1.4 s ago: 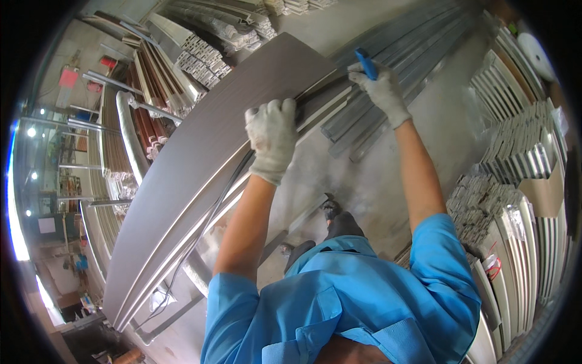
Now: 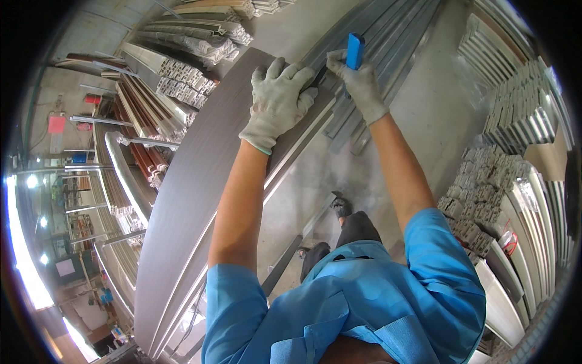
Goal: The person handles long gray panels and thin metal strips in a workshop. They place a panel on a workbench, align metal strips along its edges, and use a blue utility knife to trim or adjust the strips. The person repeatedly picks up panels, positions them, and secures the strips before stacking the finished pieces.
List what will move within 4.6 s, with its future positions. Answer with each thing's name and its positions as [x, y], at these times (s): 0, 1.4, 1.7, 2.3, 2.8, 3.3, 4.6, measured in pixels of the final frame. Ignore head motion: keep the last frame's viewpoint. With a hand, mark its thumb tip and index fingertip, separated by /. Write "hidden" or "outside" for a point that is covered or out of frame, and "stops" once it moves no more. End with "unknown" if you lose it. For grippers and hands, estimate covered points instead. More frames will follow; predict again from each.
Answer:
blue utility knife: [355, 52] [336, 76] [338, 73] [250, 182] [331, 90] [334, 86] [333, 93]
long black rubber strip: [317, 78] [219, 213] [218, 212] [212, 224] [210, 229] [214, 278] [212, 251]
left hand: [310, 90]/[312, 71] [206, 247]/[204, 244] [202, 243]/[197, 242] [210, 242]/[204, 244] [211, 251]/[206, 247] [219, 312]/[224, 306] [199, 291]/[192, 293]
right hand: [328, 62]/[330, 57] [341, 79]/[351, 71] [343, 76]/[353, 73] [260, 191]/[269, 179] [334, 97]/[346, 85] [334, 93]/[345, 77] [331, 98]/[344, 88]

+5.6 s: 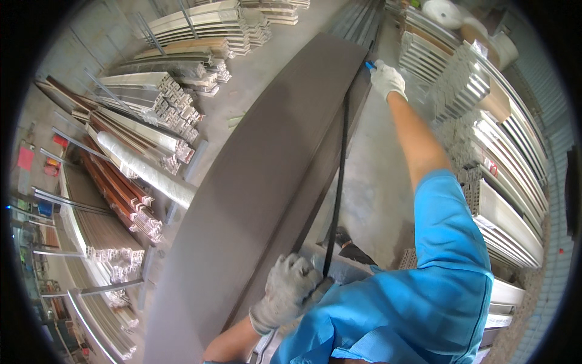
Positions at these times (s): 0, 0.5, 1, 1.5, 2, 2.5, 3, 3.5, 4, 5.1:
blue utility knife: [370, 66] [372, 60] [370, 68] [357, 97] [327, 148] [332, 125] [328, 145] [287, 230] [236, 329] [235, 318]
long black rubber strip: [340, 187] [335, 190] [326, 181] [318, 183] [307, 216] [251, 332] [240, 279] [229, 329] [214, 359] outside
left hand: [328, 286]/[319, 283] [315, 289]/[305, 287] [294, 274]/[283, 274] [294, 266]/[283, 268] [305, 256]/[298, 250] outside outside outside outside outside
right hand: [372, 69]/[377, 67] [374, 63]/[377, 61] [373, 70]/[375, 66] [362, 103]/[362, 96] [336, 155]/[339, 143] [336, 132]/[333, 114] [334, 149]/[335, 136] [292, 239]/[301, 227] [243, 337]/[241, 322] [239, 326]/[232, 308]

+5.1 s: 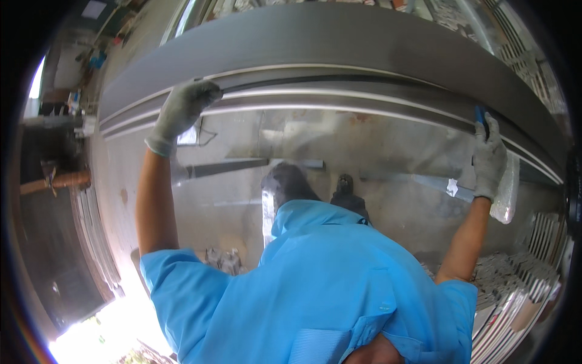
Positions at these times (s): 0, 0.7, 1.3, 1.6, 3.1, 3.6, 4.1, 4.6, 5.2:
blue utility knife: [481, 117] [483, 117] [328, 83] [337, 84] [354, 83] [359, 82] [356, 83] [213, 88] [165, 94]
long black rubber strip: [336, 78] [339, 73] [274, 72] [274, 72] [208, 87] [186, 101] [204, 95] [173, 103] [151, 104]
left hand: [216, 97]/[217, 93] [229, 86]/[223, 81] [260, 80]/[263, 75] [262, 79]/[265, 75] [188, 96]/[190, 112] [121, 135]/[125, 138] [136, 120]/[134, 116] [140, 123]/[137, 119] [129, 124]/[136, 127]
right hand: [481, 122]/[489, 114] [482, 120]/[486, 126] [321, 88]/[341, 85] [329, 88]/[352, 84] [347, 87]/[367, 89] [354, 87]/[371, 90] [349, 87]/[366, 90] [207, 99]/[217, 103] [167, 106]/[173, 101]

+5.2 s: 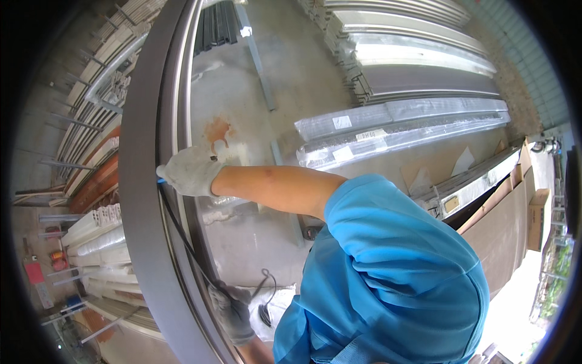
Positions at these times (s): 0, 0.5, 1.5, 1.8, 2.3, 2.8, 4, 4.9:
blue utility knife: [162, 180] [166, 172] [172, 181] [192, 266] [230, 354] [237, 360] outside [276, 359]
long black rubber strip: [182, 237] [201, 281] [201, 293] [211, 292] [223, 282] [209, 275] [196, 290] [218, 279]
left hand: [212, 292]/[218, 281] outside/[279, 358] outside outside outside/[239, 363] outside outside [252, 361]/[255, 354]
right hand: [175, 177]/[173, 174] [172, 171]/[172, 162] [176, 186]/[177, 172] [198, 270]/[196, 258] [239, 358]/[235, 350] outside/[237, 354] outside outside/[281, 356]

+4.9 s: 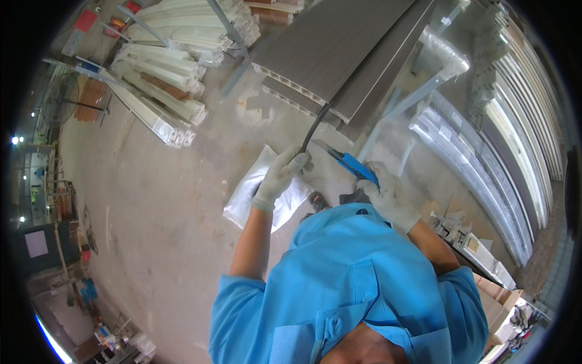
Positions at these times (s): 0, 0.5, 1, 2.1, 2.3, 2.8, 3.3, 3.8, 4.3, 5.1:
blue utility knife: [355, 167] [336, 165] [399, 172] [469, 136] [489, 130] [512, 134] [466, 163] [454, 159] [466, 147] [469, 142]
long black rubber strip: [355, 73] [345, 82] [377, 13] stops
loose black rubber strip length: hidden hidden [224, 169] [420, 150] [422, 149] [423, 134] [428, 113] [430, 128] [390, 135] [393, 93]
left hand: [305, 156]/[311, 156] [298, 170]/[304, 177] [226, 172]/[241, 173] [456, 154]/[451, 152] [441, 153]/[436, 153] [387, 147]/[382, 154] [450, 111]/[446, 118] [434, 126]/[431, 131] [388, 145]/[383, 152] outside
right hand: [360, 182]/[362, 169] [344, 176]/[345, 162] [400, 179]/[408, 184] [455, 146]/[448, 138] [469, 131]/[464, 133] [504, 134]/[501, 136] [461, 163]/[458, 165] [452, 159]/[448, 165] [462, 150]/[460, 153] [447, 80]/[446, 76]

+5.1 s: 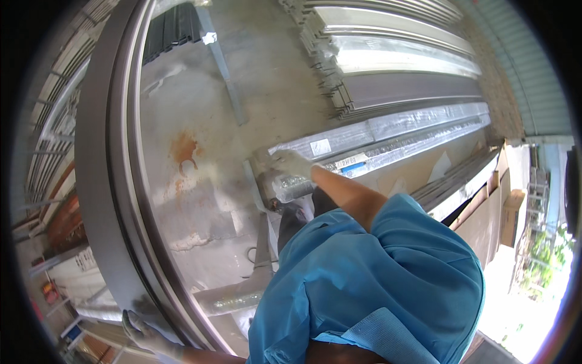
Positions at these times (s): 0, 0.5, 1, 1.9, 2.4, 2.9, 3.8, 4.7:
long gray panel: [96, 155] [96, 155] [96, 155] [106, 168] [113, 190] [114, 195] [104, 166] [226, 100]
left hand: [128, 313]/[123, 308] [130, 304]/[119, 305] [133, 305]/[122, 307] [129, 250]/[127, 265] [124, 244]/[123, 262] [131, 174]/[143, 176] [148, 170]/[153, 169] [256, 109]/[222, 141]
right hand: [272, 172]/[266, 164] [220, 175]/[218, 168] [198, 116]/[199, 108] [86, 96]/[81, 98] [84, 111]/[92, 103] [87, 112]/[93, 108] [100, 44]/[78, 73] outside/[138, 22]

